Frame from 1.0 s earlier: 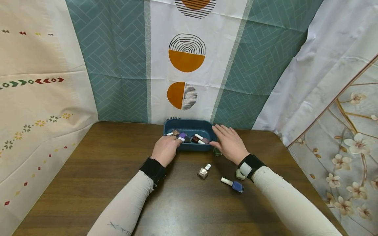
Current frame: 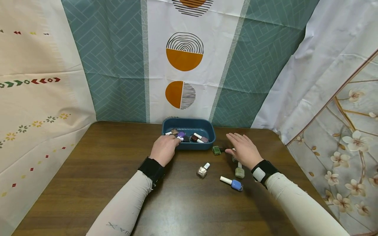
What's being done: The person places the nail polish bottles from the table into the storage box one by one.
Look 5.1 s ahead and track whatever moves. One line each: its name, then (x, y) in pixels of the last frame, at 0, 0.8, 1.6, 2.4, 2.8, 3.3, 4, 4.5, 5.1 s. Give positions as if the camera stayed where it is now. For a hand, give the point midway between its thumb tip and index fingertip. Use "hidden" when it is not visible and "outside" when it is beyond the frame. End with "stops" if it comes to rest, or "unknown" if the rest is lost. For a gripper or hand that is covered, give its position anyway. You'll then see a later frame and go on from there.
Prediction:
right hand: (225, 144) (224, 151) (221, 151) (220, 151) (220, 152) (222, 151) (224, 151) (224, 150) (221, 147)

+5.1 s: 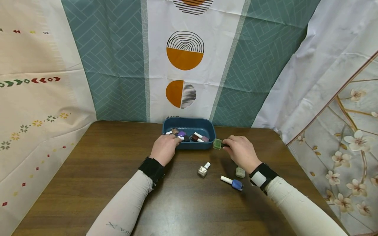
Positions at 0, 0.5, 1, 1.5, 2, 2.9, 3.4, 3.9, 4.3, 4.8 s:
green nail polish bottle: (218, 144) (213, 139) (208, 135) (204, 132) stops
right hand: (222, 147) (217, 142) (212, 138) (208, 135) (208, 134) stops

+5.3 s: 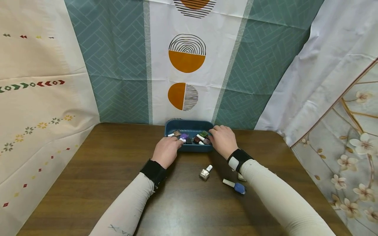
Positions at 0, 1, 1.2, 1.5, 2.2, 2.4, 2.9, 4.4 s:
pale olive nail polish bottle: (241, 177) (241, 177) (241, 177) (241, 177) (241, 177) (241, 177) (244, 174) (243, 168)
right hand: (208, 135) (225, 147) (228, 152) (230, 158) (236, 169) (237, 172) (238, 174) (236, 169)

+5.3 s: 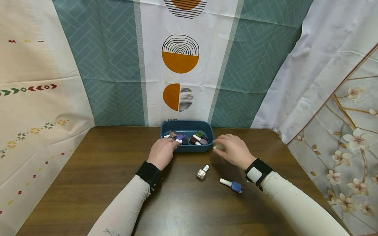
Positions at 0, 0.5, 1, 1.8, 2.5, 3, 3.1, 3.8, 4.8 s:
pale olive nail polish bottle: (219, 147) (207, 140) (201, 137) (196, 137) (195, 137) hidden hidden hidden hidden
right hand: (212, 148) (201, 139) (195, 137) (190, 139) (190, 142) (190, 143) (190, 143) (193, 136) (205, 148)

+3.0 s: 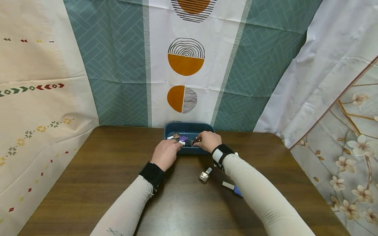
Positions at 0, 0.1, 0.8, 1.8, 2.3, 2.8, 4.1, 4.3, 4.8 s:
right hand: (194, 145) (194, 144) (197, 138) (208, 150) (214, 156) (220, 167) (226, 184) stops

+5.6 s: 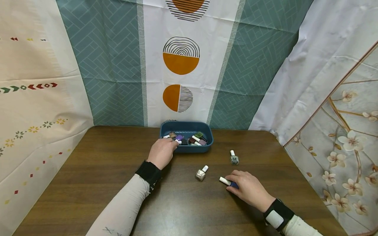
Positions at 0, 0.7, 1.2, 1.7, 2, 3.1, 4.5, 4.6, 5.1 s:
blue nail polish bottle with white cap: (232, 184) (231, 182) (227, 174) (223, 164) (219, 156) (200, 138) (191, 139) stops
right hand: (224, 186) (224, 184) (220, 175) (216, 165) (212, 158) (194, 140) (186, 142) stops

